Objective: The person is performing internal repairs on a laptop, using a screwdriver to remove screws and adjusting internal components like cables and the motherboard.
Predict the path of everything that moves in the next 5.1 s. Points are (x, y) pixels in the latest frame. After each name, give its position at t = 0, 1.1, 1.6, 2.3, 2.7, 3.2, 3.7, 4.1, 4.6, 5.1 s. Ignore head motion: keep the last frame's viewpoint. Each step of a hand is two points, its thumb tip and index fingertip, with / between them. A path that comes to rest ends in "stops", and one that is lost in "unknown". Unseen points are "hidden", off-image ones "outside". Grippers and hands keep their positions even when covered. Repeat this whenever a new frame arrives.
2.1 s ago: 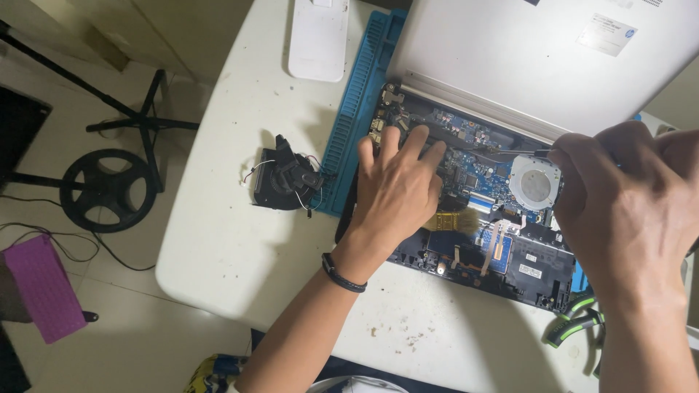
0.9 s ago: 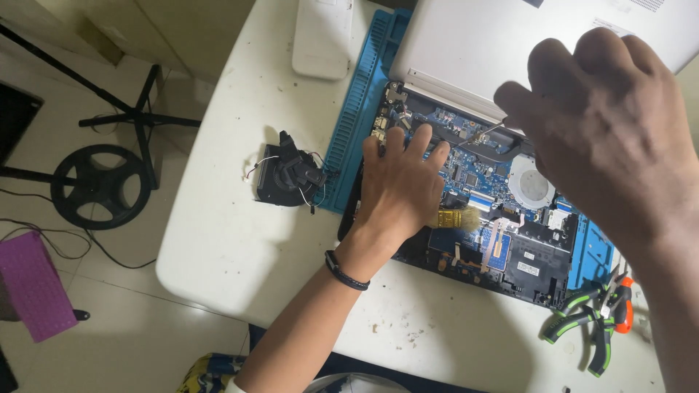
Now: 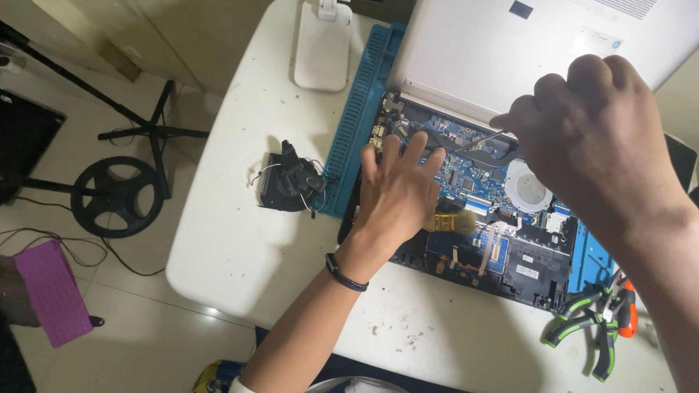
black-handled precision screwdriver: (501, 132) (499, 135) (501, 131) (534, 186) (539, 193) (540, 205) (537, 212) (533, 211) (551, 202) (562, 210)
left hand: (426, 184)/(436, 156) (424, 183)/(435, 157) (424, 179)/(434, 153) (481, 178)/(477, 168) (480, 184)/(484, 180) (483, 196)/(477, 197) (467, 185)/(480, 196) (463, 180)/(483, 188) (470, 175)/(472, 181) (460, 165)/(462, 167)
right hand: (508, 122)/(552, 133) (519, 121)/(546, 133) (566, 119)/(551, 147) (553, 183)/(554, 188) (554, 186)/(557, 191) (549, 201)/(560, 210) (543, 206)/(559, 221) (542, 207)/(556, 222) (564, 206)/(567, 215) (582, 217)/(576, 224)

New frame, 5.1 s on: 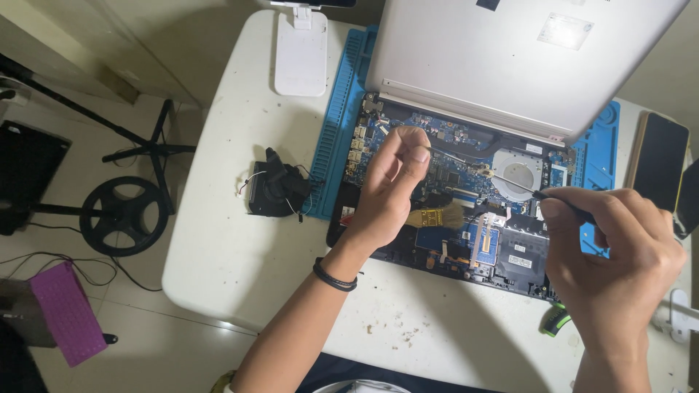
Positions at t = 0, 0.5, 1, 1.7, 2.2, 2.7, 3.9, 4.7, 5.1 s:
black-handled precision screwdriver: (535, 193) (549, 193) (527, 148) (498, 131) (469, 103) (475, 98) (468, 103) stops
left hand: (425, 155)/(430, 157) (430, 155)/(435, 159) (415, 174)/(430, 141) (430, 172)/(422, 136) (425, 176)/(420, 138) (423, 178)/(418, 138) (419, 179)/(418, 141) stops
right hand: (555, 198)/(550, 206) (573, 191)/(566, 194) (546, 138)/(548, 152) (538, 122)/(517, 135) (493, 77)/(500, 96) (492, 86)/(503, 87) (502, 73)/(505, 107) (512, 84)/(499, 106) (505, 86)/(493, 101)

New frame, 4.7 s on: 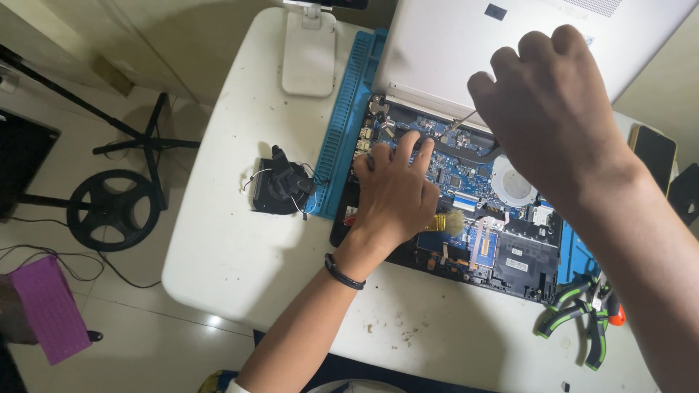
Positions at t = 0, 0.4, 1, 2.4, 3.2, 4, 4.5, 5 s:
black-handled precision screwdriver: (475, 112) (476, 114) (482, 118) (529, 184) (526, 195) (521, 202) stops
left hand: (425, 182)/(428, 145) (424, 182)/(426, 145) (428, 172)/(432, 137) (469, 183)/(477, 181) (472, 185)/(476, 180) (457, 177)/(476, 191) (467, 183)/(476, 189) (463, 187)/(476, 190)
right hand: (522, 93)/(509, 114) (515, 95)/(504, 109) (532, 101)/(524, 132) (543, 178)/(543, 188) (546, 187)/(554, 216) (541, 188)/(564, 233) (540, 196)/(563, 231) (537, 201)/(562, 237)

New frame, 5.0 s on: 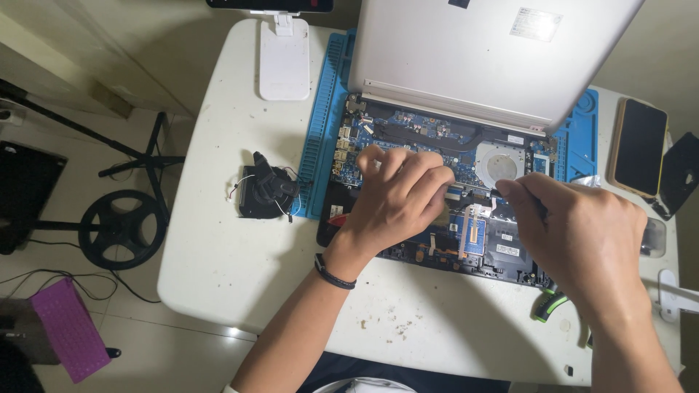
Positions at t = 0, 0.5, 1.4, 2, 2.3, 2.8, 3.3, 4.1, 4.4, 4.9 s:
black-handled precision screwdriver: (494, 192) (488, 192) (494, 196) (496, 195) (513, 203) (489, 206) (492, 207) (525, 210) (526, 212) (534, 198)
left hand: (432, 178)/(443, 180) (425, 168)/(435, 178) (434, 176)/(440, 182) (435, 180)/(436, 187) (407, 147)/(407, 156) (404, 151)/(402, 150) (403, 155)/(402, 148) (419, 166)/(419, 161) stops
right hand: (509, 186)/(537, 220) (501, 177)/(535, 223) (507, 183)/(537, 231) (512, 189)/(534, 223) (534, 204)/(523, 213) (506, 210)/(499, 214) (511, 209)/(506, 215) (545, 208)/(537, 215) (546, 210)/(538, 215) (552, 196)/(546, 201)

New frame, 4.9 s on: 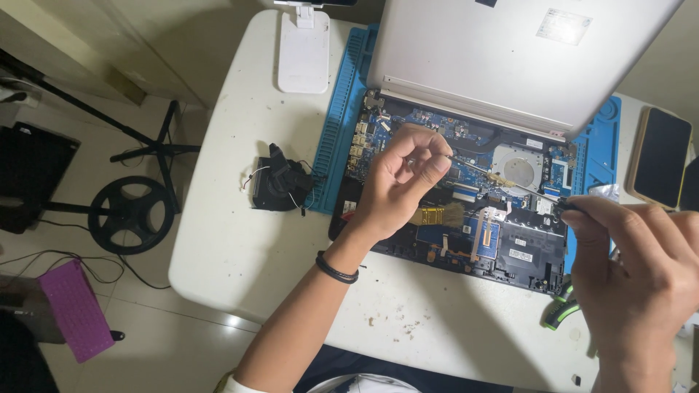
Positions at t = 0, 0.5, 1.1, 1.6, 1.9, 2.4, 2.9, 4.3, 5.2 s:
black-handled precision screwdriver: (560, 203) (552, 169) (460, 110) (443, 104) (426, 99) (398, 83) (411, 83) (410, 84) (398, 88)
left hand: (445, 162)/(446, 160) (396, 148)/(403, 124) (389, 166)/(382, 134) (377, 161)/(379, 142) (366, 164)/(378, 153) (392, 168)/(378, 141) (401, 164)/(379, 130) stops
right hand: (579, 201)/(572, 206) (577, 166)/(563, 167) (504, 104)/(476, 112) (496, 99)/(456, 104) (474, 85)/(446, 98) (423, 53)/(428, 74) (413, 62)/(444, 57) (418, 62)/(442, 62) (418, 56)/(430, 75)

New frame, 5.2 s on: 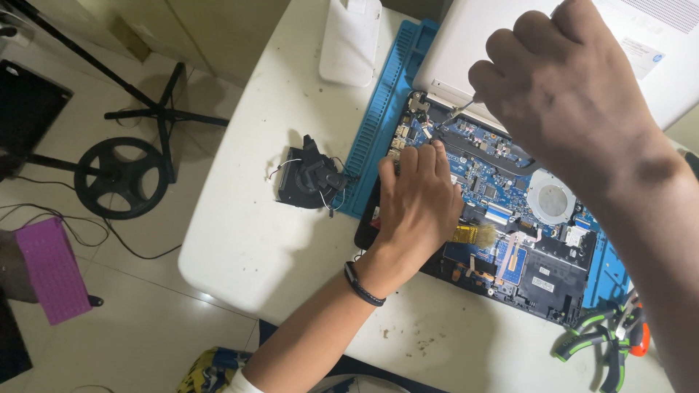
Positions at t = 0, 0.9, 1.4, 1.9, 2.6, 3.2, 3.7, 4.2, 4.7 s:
black-handled precision screwdriver: (473, 102) (492, 103) (573, 180) (577, 201) (583, 208) (574, 217) (574, 222) (586, 259) (587, 263)
left hand: (450, 181)/(437, 142) (461, 169)/(447, 158) (511, 188)/(508, 171) (518, 192)/(518, 187) (520, 196)/(523, 191) (524, 197)/(528, 184) (504, 179)/(535, 199) (527, 216)/(537, 236) (524, 219)/(547, 234)
right hand: (503, 70)/(515, 93) (539, 78)/(532, 104) (595, 175)/(583, 186) (595, 197)/(585, 208) (608, 199)/(596, 216) (606, 208)/(599, 251) (604, 212)/(577, 241) (605, 244)/(584, 279) (602, 244)/(581, 282)

